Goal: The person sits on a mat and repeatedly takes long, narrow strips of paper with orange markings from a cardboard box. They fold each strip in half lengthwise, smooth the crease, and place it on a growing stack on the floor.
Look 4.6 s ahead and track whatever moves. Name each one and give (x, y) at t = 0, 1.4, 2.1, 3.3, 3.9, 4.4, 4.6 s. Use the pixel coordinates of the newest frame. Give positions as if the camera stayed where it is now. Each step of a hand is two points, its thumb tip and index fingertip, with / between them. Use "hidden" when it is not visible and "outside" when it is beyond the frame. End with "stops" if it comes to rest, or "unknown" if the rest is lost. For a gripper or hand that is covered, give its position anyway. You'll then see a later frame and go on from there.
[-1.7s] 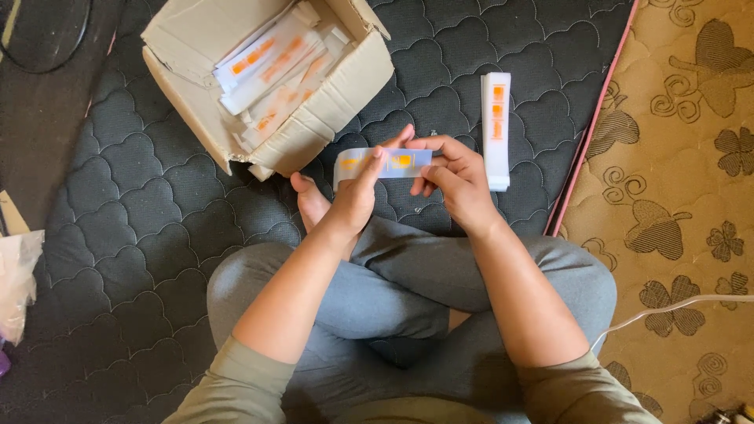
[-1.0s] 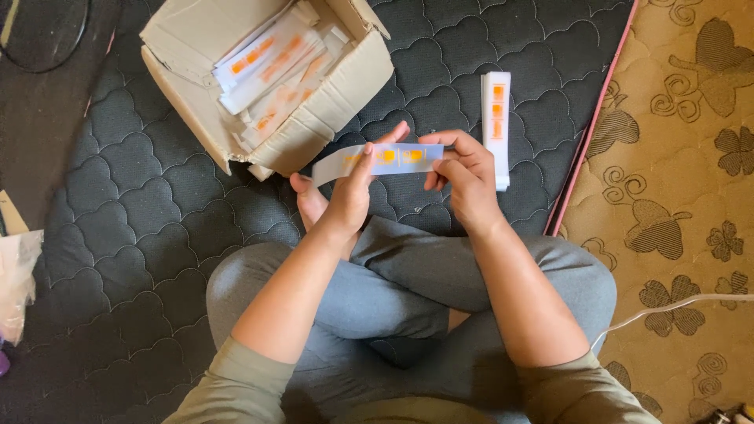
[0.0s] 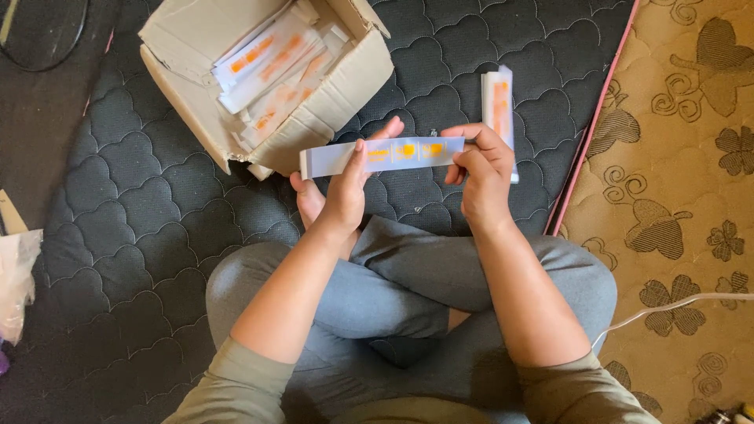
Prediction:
translucent strip with orange markings: (382, 154) (400, 148) (403, 145) (407, 135) (498, 140) (515, 124) (511, 119)
left hand: (359, 143)/(395, 120) (341, 137)/(380, 113) (337, 133)/(375, 110) (356, 143)/(351, 137) (463, 201)/(471, 191) (495, 177)/(491, 169) (495, 173)/(492, 166)
right hand: (458, 157)/(445, 133) (481, 150)/(471, 127) (486, 147)/(477, 124) (472, 131)/(468, 130) (531, 83)/(535, 83) (540, 74)/(551, 61) (535, 67)/(541, 61)

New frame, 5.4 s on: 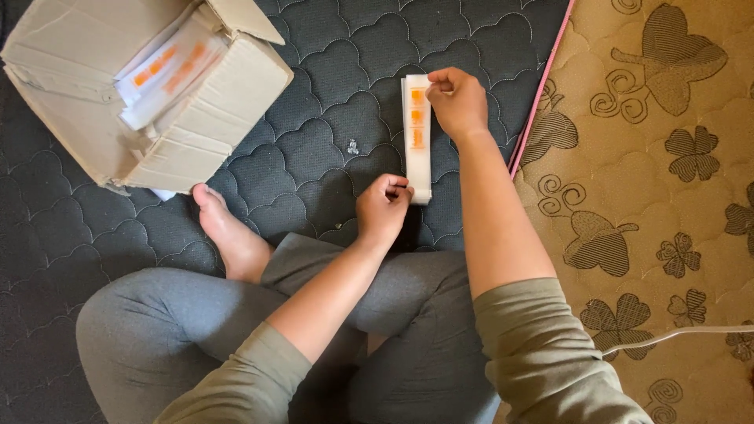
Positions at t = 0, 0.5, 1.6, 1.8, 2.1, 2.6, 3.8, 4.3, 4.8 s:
translucent strip with orange markings: hidden hidden hidden hidden hidden (458, 133) (459, 139) (448, 142) (427, 135)
left hand: (409, 188)/(408, 185) (414, 187)/(397, 165) (420, 191)/(406, 162) (420, 190)/(409, 162) (420, 191)/(409, 163) (415, 184)/(406, 167) (411, 180)/(410, 170) (421, 183)/(419, 166) (419, 182)/(419, 186)
right hand: (436, 90)/(429, 82) (425, 97)/(429, 77) (426, 99)/(425, 84) (428, 104)/(424, 87) (431, 105)/(427, 87) (446, 94)/(438, 80) (469, 109)/(463, 105) (443, 105)/(442, 110) (438, 104)/(436, 106)

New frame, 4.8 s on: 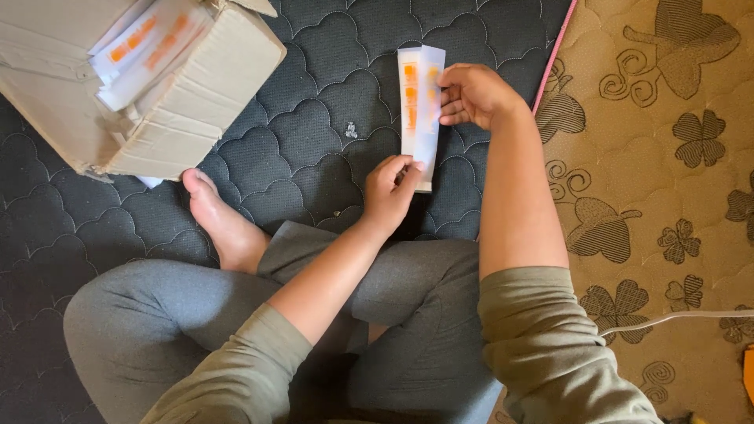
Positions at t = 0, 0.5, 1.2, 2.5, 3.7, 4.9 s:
translucent strip with orange markings: (428, 115) (423, 115) (415, 116) (414, 119) stops
left hand: (420, 165)/(420, 170) (413, 166)/(407, 143) (407, 164)/(403, 146) (407, 167)/(400, 139) (376, 173)/(362, 145) (77, 92)/(70, 73)
right hand: (440, 82)/(438, 84) (436, 77)/(438, 79) (424, 78)/(428, 78) (420, 75)/(418, 47) (394, 58)/outside (55, 59)/outside

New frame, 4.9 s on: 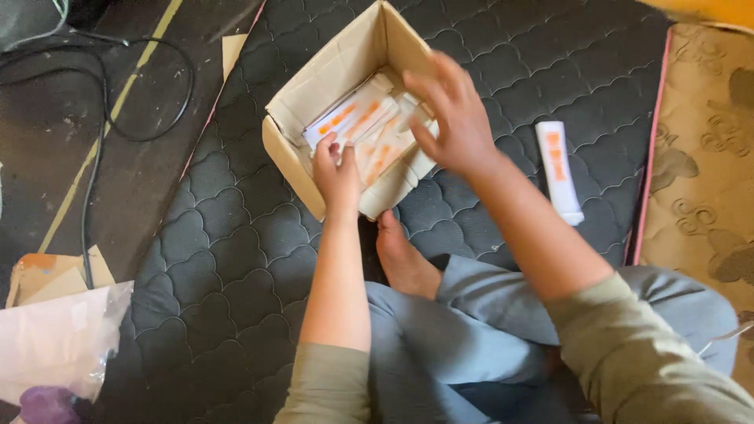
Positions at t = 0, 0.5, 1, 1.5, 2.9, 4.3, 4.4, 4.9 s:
translucent strip with orange markings: hidden hidden (375, 158) (366, 151) (515, 177) (545, 184) (552, 196) (550, 208)
left hand: (347, 144)/(335, 133) (368, 175)/(346, 152) (357, 178)/(348, 166) (357, 179)/(352, 169) (485, 215)/(467, 192) (476, 194)/(463, 173) (481, 199)/(468, 178) (501, 210)/(490, 186)
right hand: (411, 113)/(407, 78) (405, 145)/(404, 138) (400, 149)/(397, 142) (393, 128)/(389, 126) (567, 170)/(563, 165) (510, 207)/(507, 171) (512, 207)/(513, 168) (502, 211)/(492, 198)

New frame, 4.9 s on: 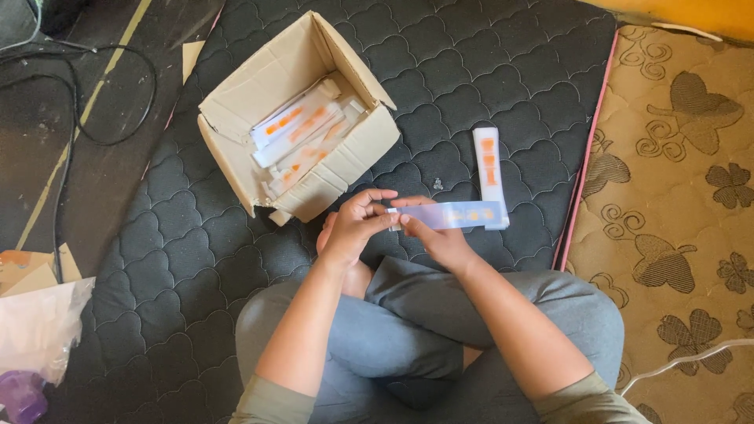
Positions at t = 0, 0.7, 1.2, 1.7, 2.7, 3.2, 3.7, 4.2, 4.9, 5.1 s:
translucent strip with orange markings: (447, 216) (448, 211) (447, 208) (441, 209) (419, 207) (410, 202) (406, 192) (395, 186) (386, 181) (387, 181)
left hand: (401, 218)/(396, 194) (396, 216)/(392, 192) (389, 212)/(386, 192) (380, 208)/(380, 190) (362, 198)/(363, 187) (352, 199)/(354, 190) (350, 185)/(339, 175) (337, 183)/(325, 174) (327, 179)/(318, 171) (324, 178)/(316, 170)
right hand: (401, 219)/(394, 206) (405, 215)/(395, 204) (407, 213)/(399, 200) (410, 210)/(397, 198) (415, 208)/(403, 193) (423, 203)/(408, 188) (433, 196)/(417, 181) (445, 188)/(428, 173) (450, 181)/(444, 165) (448, 182)/(443, 169)

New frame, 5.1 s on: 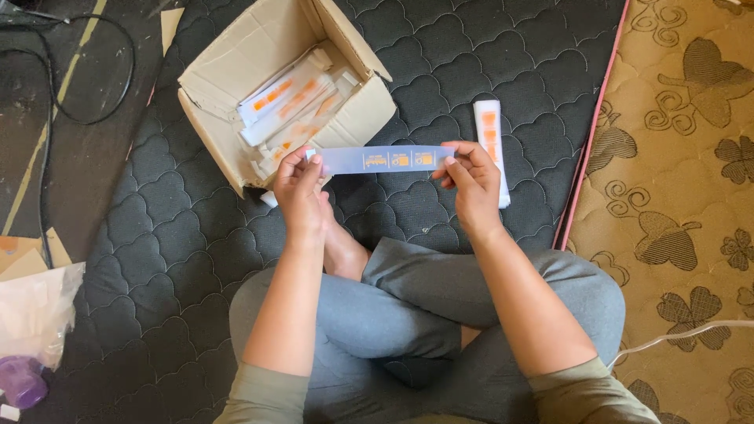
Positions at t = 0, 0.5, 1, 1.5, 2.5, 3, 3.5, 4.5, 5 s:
translucent strip with orange markings: (383, 159) (354, 176) (330, 213) (362, 228) (348, 197) (359, 192) (359, 189) (385, 175) (394, 170)
left hand: (317, 157)/(307, 148) (340, 174)/(366, 144) (403, 194)/(406, 198) (398, 192)/(392, 223) (385, 177)/(401, 167) (375, 175)/(397, 160) (370, 174)/(392, 157) (354, 167)/(378, 149) (346, 167)/(372, 146)
right hand: (448, 159)/(443, 146) (427, 175)/(420, 163) (400, 199)/(390, 179) (399, 202)/(389, 181) (408, 192)/(400, 173) (422, 186)/(412, 171) (432, 180)/(422, 168) (459, 167)/(454, 156) (467, 162)/(463, 151)

